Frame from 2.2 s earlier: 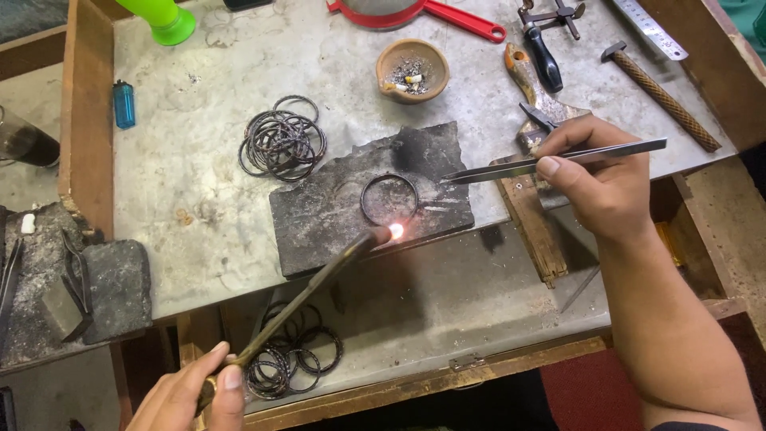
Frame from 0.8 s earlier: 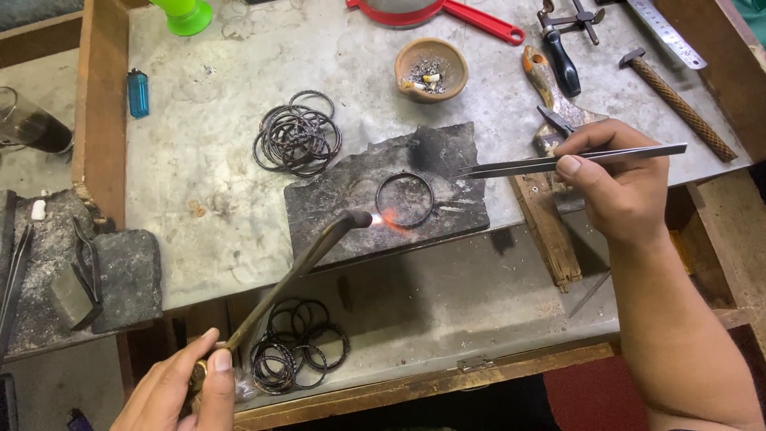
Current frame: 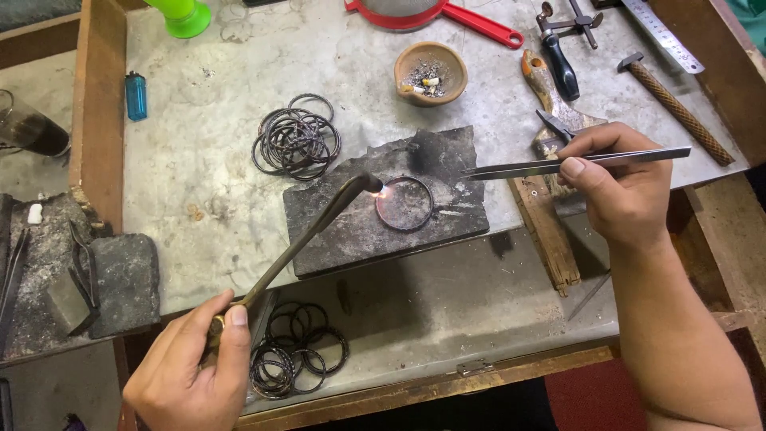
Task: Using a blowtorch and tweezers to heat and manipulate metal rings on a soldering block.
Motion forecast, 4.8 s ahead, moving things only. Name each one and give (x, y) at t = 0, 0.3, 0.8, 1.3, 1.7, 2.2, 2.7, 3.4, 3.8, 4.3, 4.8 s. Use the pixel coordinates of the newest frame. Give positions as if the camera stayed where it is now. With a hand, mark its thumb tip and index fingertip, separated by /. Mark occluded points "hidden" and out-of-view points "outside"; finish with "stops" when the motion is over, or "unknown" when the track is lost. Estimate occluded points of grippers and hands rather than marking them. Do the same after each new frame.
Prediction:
brass blowtorch: (292, 251) (314, 242) (288, 236) (316, 238) (338, 256) (329, 288) (334, 285) (320, 285) (266, 270) (338, 272) (323, 260)
long steel tweezers: (577, 163) (577, 163) (581, 162) (582, 162) (588, 160) (587, 160) (589, 159) (593, 157) (547, 163) (538, 162) (542, 155)
left hand: (236, 307)/(228, 297) (255, 290)/(251, 280) (230, 292)/(225, 284) (260, 287)/(254, 277) (278, 300)/(274, 290) (266, 334)/(260, 320) (269, 331)/(266, 318) (248, 340)/(244, 325) (207, 336)/(204, 324) (279, 318)/(274, 305) (261, 313)/(257, 300)
right hand: (566, 162)/(567, 153) (568, 162)/(569, 153) (572, 160)/(572, 152) (573, 158)/(572, 151) (577, 157)/(576, 149) (578, 157)/(574, 150) (581, 153)/(578, 149) (582, 149)/(586, 150) (523, 173)/(531, 145) (515, 180)/(530, 142) (531, 167)/(534, 141)

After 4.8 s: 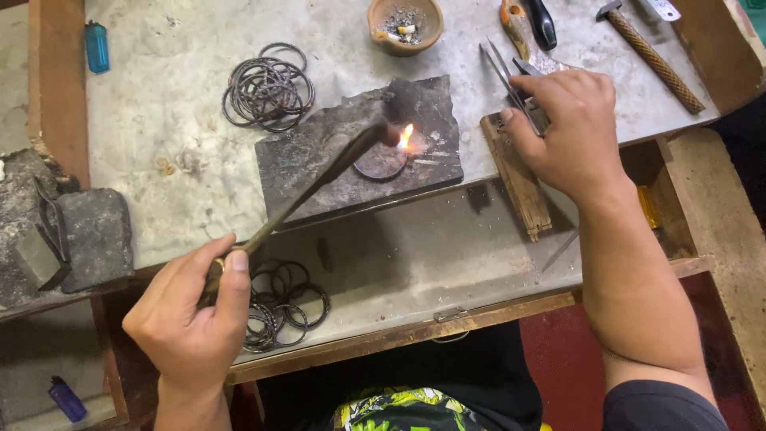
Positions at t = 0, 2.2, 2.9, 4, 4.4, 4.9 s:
brass blowtorch: (297, 201) (163, 244) (172, 260) (166, 249) (170, 256) (208, 260)
long steel tweezers: (517, 98) (495, 145) (456, 171) (496, 153) (487, 147) (515, 143)
dark metal ring: (379, 154) (379, 154) (379, 154) (379, 154) (386, 157) (435, 167)
left hand: (235, 251)/(231, 240) (136, 327)/(145, 309) (141, 327)/(151, 315) (157, 323)/(159, 311) (159, 324)/(162, 313) (143, 323)/(152, 310)
right hand: (507, 110)/(510, 84) (518, 156)/(518, 138) (441, 177)/(441, 166) (480, 159)/(485, 139) (471, 146)/(475, 133) (535, 134)/(524, 134)

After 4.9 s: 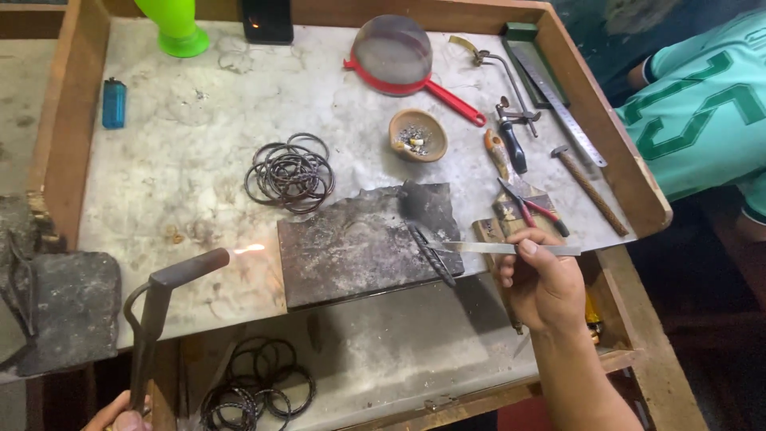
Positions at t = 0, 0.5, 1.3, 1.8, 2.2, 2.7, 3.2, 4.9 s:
brass blowtorch: (152, 323) (140, 320) (142, 320) (138, 318) (140, 323) (106, 318) (106, 309) hidden
long steel tweezers: (505, 248) (510, 263) (500, 268) (506, 266) (513, 254) (406, 184) (339, 402) (523, 309)
dark metal ring: (432, 256) (442, 293) (435, 298) (443, 292) (419, 262) hidden hidden hidden
left hand: (52, 403)/(67, 385) (17, 378)/(38, 359) (110, 368)/(124, 353) (104, 380)/(117, 365) (136, 410)/(148, 392) (110, 406)/(103, 399) (93, 428)/(101, 404) unknown
right hand: (523, 244)/(512, 241) (533, 258)/(519, 250) (524, 269)/(511, 257) (531, 266)/(518, 255) (528, 259)/(519, 246) (397, 182)/(396, 174) (321, 413)/(317, 397) (513, 305)/(511, 296)

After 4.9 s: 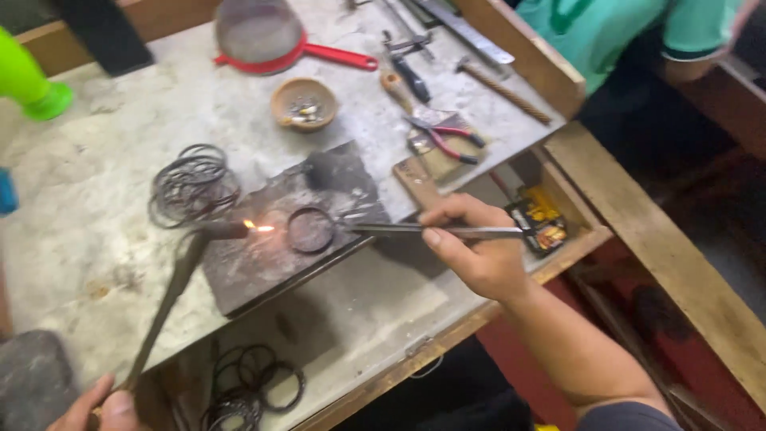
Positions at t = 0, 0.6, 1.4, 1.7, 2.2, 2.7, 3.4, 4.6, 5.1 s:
brass blowtorch: hidden (190, 308) (177, 319) (171, 314) (201, 320) (177, 333) (231, 327) (229, 291) (225, 321)
long steel tweezers: (438, 231) (424, 205) (391, 199) (377, 190) (410, 212) (421, 204) (416, 216) (417, 216) (376, 178)
dark twisted metal ring: (310, 231) (310, 231) (310, 231) (325, 225) (336, 235) (334, 218) stops
right hand: (427, 230)/(424, 223) (412, 205)/(410, 199) (375, 201)/(376, 187) (362, 198)/(356, 191) (399, 213)/(398, 200) (409, 206)/(407, 192) (409, 222)/(403, 211) (404, 225)/(405, 207) (364, 195)/(355, 182)

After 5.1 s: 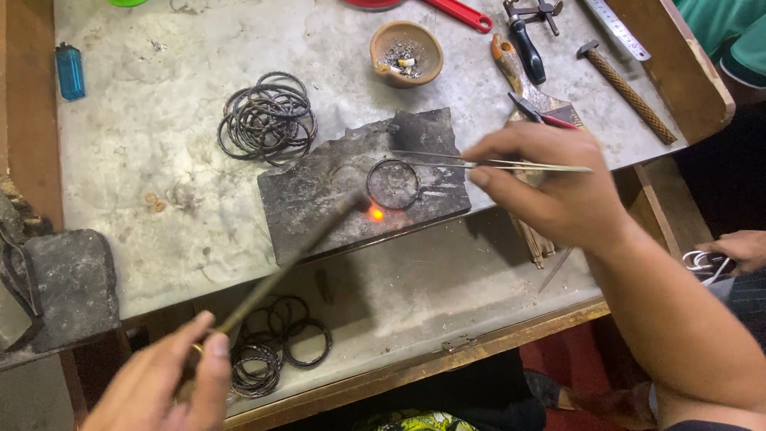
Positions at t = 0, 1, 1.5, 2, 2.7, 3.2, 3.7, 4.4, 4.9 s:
brass blowtorch: (281, 272) hidden hidden (245, 176) (292, 200) (316, 201) (305, 199) (304, 263) (289, 248)
long steel tweezers: (493, 163) (573, 203) (581, 246) (520, 214) (458, 240) (450, 234) (449, 234) (430, 230) (452, 186)
dark twisted metal ring: (393, 184) (393, 184) hidden hidden (402, 193) (403, 195) (406, 193) (391, 186) (387, 187)
right hand: (472, 178)/(466, 161) (568, 206)/(555, 183) (566, 230)/(545, 205) (480, 209)/(482, 188) (435, 233)/(445, 220) (428, 229)/(440, 213) (431, 227)/(437, 216) (408, 220)/(417, 210) (415, 179)/(419, 175)

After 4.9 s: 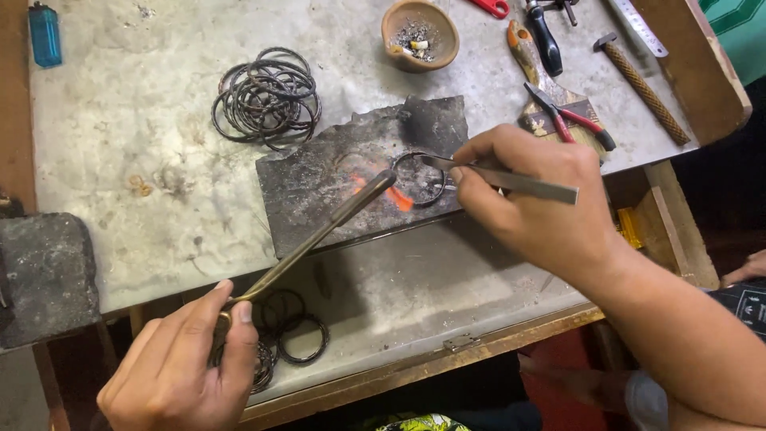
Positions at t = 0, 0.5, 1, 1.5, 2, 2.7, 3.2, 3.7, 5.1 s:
brass blowtorch: (306, 244) (319, 201) (331, 193) (333, 193) (313, 281) (331, 292) (321, 293) hidden (271, 237)
long steel tweezers: (503, 180) (484, 237) (464, 229) (465, 228) (467, 225) (462, 226) (463, 224) (464, 225) (527, 162)
left hand: (230, 294)/(225, 283) (250, 250)/(243, 238) (273, 234)/(265, 221) (272, 237)/(266, 225) (225, 351)/(217, 320) (254, 362)/(230, 332) (232, 360)/(213, 335) unknown
right hand: (459, 170)/(462, 166) (460, 224)/(467, 210) (438, 222)/(451, 205) (444, 217)/(451, 208) (444, 218)/(451, 206) (440, 218)/(448, 207) (441, 214)/(451, 203) (444, 214)/(449, 204) (490, 165)/(482, 159)

